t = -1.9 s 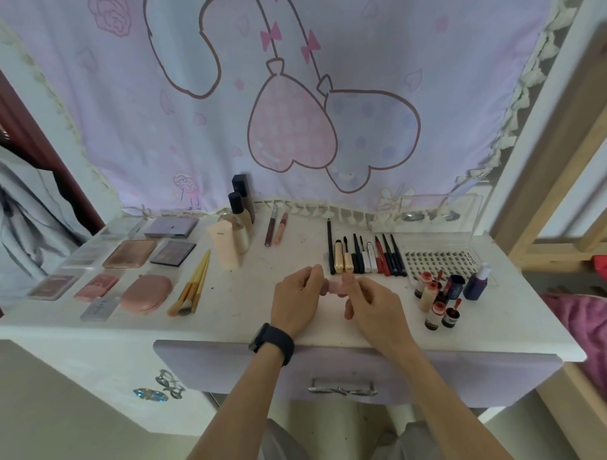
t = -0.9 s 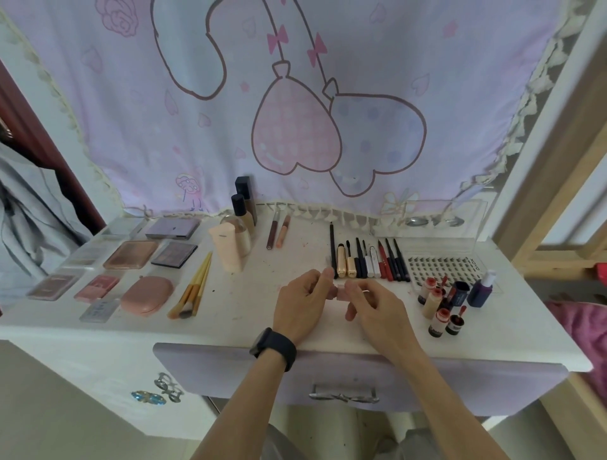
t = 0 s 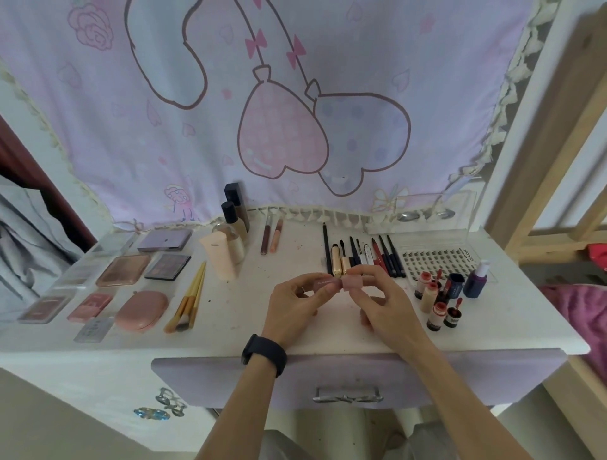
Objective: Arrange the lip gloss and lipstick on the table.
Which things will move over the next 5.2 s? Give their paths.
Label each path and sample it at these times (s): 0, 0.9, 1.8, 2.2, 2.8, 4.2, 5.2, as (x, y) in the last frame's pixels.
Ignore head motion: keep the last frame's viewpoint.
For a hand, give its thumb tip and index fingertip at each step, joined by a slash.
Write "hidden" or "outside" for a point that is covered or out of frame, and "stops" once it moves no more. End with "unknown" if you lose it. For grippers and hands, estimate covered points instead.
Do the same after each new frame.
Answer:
short pink lip gloss bottle: (328, 284) (326, 286) (327, 286) (331, 287) (310, 273) (308, 226) (480, 264)
round pink applicator cap: (352, 282) (353, 283) (354, 284) (356, 286) (341, 271) (395, 228) (551, 309)
left hand: (335, 283)/(334, 277) (336, 283)/(333, 276) (333, 282)/(332, 277) (330, 277)/(334, 281) (304, 255)/(310, 274) (305, 223)/(320, 222) (505, 277)/(489, 265)
right hand: (350, 280)/(348, 272) (348, 281)/(350, 272) (349, 279)/(348, 271) (354, 284)/(347, 279) (340, 265)/(332, 261) (406, 231)/(391, 217) (551, 303)/(551, 308)

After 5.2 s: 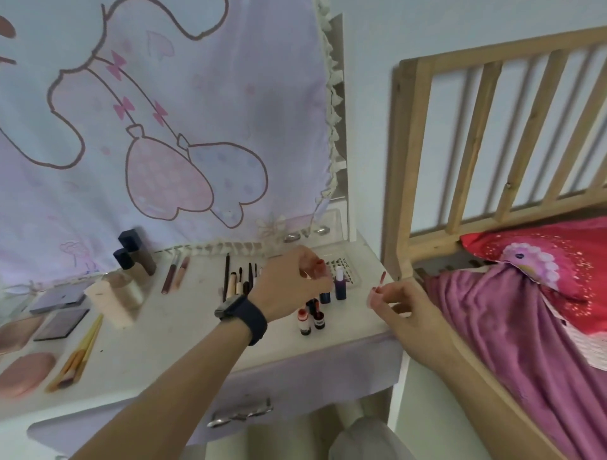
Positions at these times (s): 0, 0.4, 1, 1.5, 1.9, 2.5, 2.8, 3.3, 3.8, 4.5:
short pink lip gloss bottle: (319, 271) (333, 293) (331, 296) stops
round pink applicator cap: (376, 298) (351, 303) (347, 302) stops
slim peach lip gloss tube: (179, 277) (179, 277) (179, 277) (179, 277) (179, 277) (179, 277) (179, 277) (180, 272) (192, 300) (174, 351)
brown-handled lip gloss wand: (185, 262) (185, 262) (185, 262) (185, 262) (185, 262) (185, 262) (185, 262) (184, 262) (202, 291) (203, 341)
left hand: (333, 279)/(322, 271) (345, 299)/(334, 293) (339, 299)/(328, 290) (336, 298)/(324, 291) (326, 280)/(320, 269) (194, 332)/(194, 317) (189, 329)/(190, 316) (191, 283)/(184, 280) (180, 302)/(174, 309) (157, 354)/(170, 342)
right hand: (372, 294)/(378, 297) (350, 301)/(350, 299) (346, 298)/(345, 296) (344, 296)/(343, 296) (358, 305)/(358, 288) (237, 339)/(228, 334) (218, 340)/(221, 321) (220, 339)/(226, 323) (219, 339)/(224, 318) (181, 327)/(195, 356)

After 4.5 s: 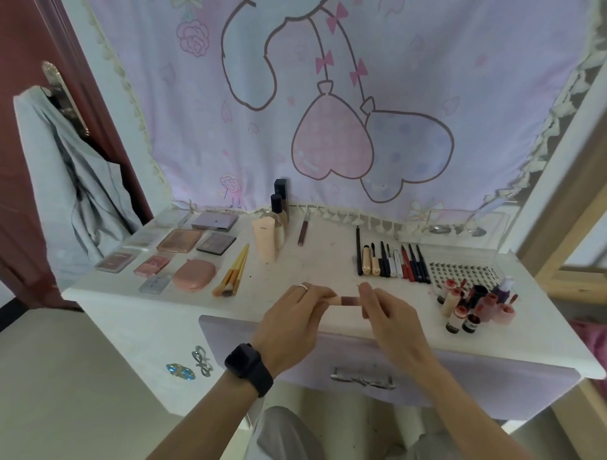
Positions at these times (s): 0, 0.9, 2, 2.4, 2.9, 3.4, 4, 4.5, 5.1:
slim peach lip gloss tube: (333, 301) (346, 317) (345, 326) (341, 319) (336, 318) (342, 304) (400, 315) (413, 321) (424, 314)
brown-handled lip gloss wand: (352, 301) (362, 317) (375, 329) (388, 322) (391, 327) (411, 334) (422, 323) (423, 322) (435, 322)
left hand: (324, 298)/(332, 291) (351, 307)/(354, 324) (344, 319)/(351, 325) (340, 306)/(345, 332) (335, 305)/(342, 331) (341, 291)/(350, 301) (403, 295)/(393, 313) (419, 309)/(401, 314) (430, 303)/(414, 313)
right hand: (363, 283)/(357, 313) (367, 313)/(366, 324) (377, 315)/(369, 326) (390, 324)/(382, 315) (394, 331)/(386, 321) (415, 347)/(408, 331) (412, 339)/(427, 324) (420, 340)/(430, 329) (439, 348)/(438, 334)

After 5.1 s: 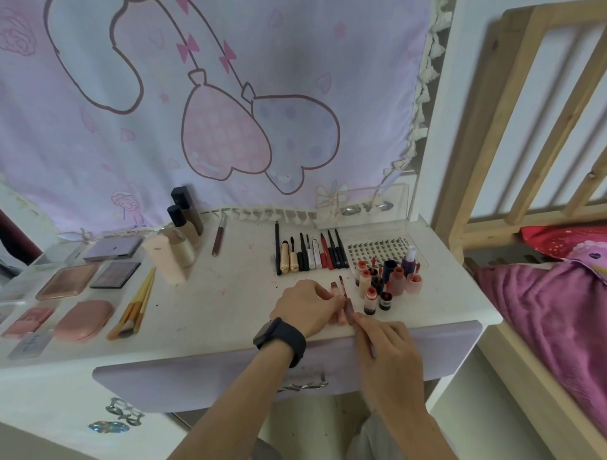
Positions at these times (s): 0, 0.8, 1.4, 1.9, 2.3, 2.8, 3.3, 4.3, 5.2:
slim dark mauve lip gloss tube: (217, 241) (217, 241) (217, 241) (217, 241) (217, 241) (219, 240) (226, 276) (290, 330) (262, 344)
white-handled lip gloss wand: (222, 221) (222, 221) (222, 221) (222, 221) (222, 221) (222, 229) (238, 263) (320, 321) (306, 336)
left hand: (345, 290)/(332, 303) (348, 292)/(339, 310) (350, 291)/(338, 304) (279, 283)/(275, 278) (248, 264)/(247, 246) (229, 253)/(223, 253) (216, 282)/(214, 285) (292, 328)/(296, 322) (274, 342)/(281, 345)
right hand: (357, 334)/(357, 319) (358, 334)/(359, 319) (360, 334)/(362, 319) (334, 328)/(333, 311) (264, 309)/(269, 290) (267, 310)/(271, 291) (269, 311)/(274, 295) (314, 307)/(330, 345) (293, 340)/(294, 338)

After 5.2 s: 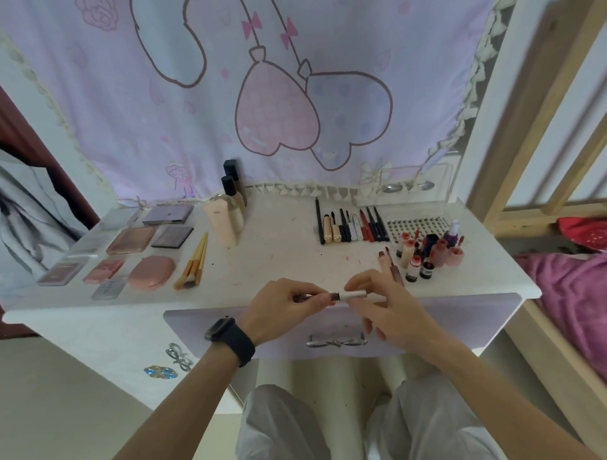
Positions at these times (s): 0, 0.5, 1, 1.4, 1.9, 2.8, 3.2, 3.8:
slim dark mauve lip gloss tube: (317, 297) (321, 303) (327, 304) (322, 300) (317, 297) (337, 276) (350, 277) (361, 274)
white-handled lip gloss wand: (353, 295) (353, 302) (361, 304) (375, 291) (393, 286) (389, 289) (378, 289) (374, 287)
left hand: (329, 294)/(333, 300) (331, 300)/(336, 303) (332, 300)/(337, 306) (322, 294)/(329, 309) (319, 288)/(327, 305) (340, 263)/(334, 267) (359, 265)/(345, 269) (372, 274)/(351, 268)
right hand: (346, 294)/(347, 292) (348, 299)/(348, 286) (362, 291)/(359, 304) (378, 287)/(371, 288) (394, 282)/(387, 281) (389, 295)/(391, 294) (372, 303)/(382, 296) (370, 301)/(380, 292)

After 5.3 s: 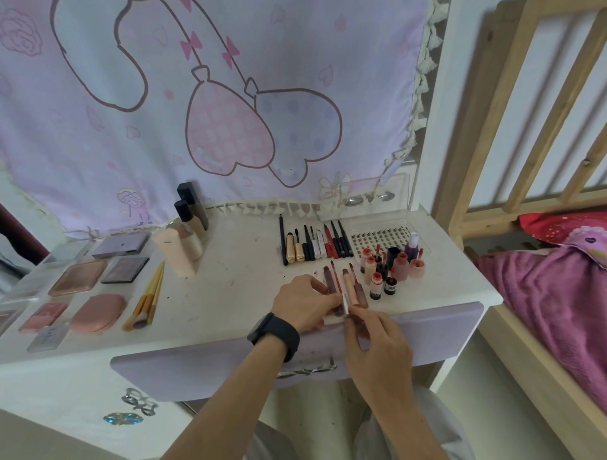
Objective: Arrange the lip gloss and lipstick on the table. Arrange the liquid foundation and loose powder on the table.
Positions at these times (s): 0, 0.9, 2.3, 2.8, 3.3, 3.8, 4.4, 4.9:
peach foundation squeeze tube: (172, 249) (172, 249) (170, 246) (174, 244) (185, 259) (224, 280) (223, 276) (226, 281)
peach foundation tube cap: (185, 271) (185, 271) hidden hidden (217, 271) (260, 272) (257, 270) (267, 267)
left hand: (342, 294)/(329, 291) (344, 294)/(331, 290) (188, 267)/(161, 251) (187, 248)/(152, 236) (191, 257)/(187, 258) (229, 270)/(206, 258) (228, 261)/(232, 272) (225, 261)/(232, 283)
right hand: (346, 327)/(351, 312) (348, 324)/(352, 310) (243, 310)/(241, 296) (245, 313)/(244, 297) (241, 312)/(242, 296) (254, 264)/(253, 283) (249, 264)/(249, 276) (260, 267)/(257, 255)

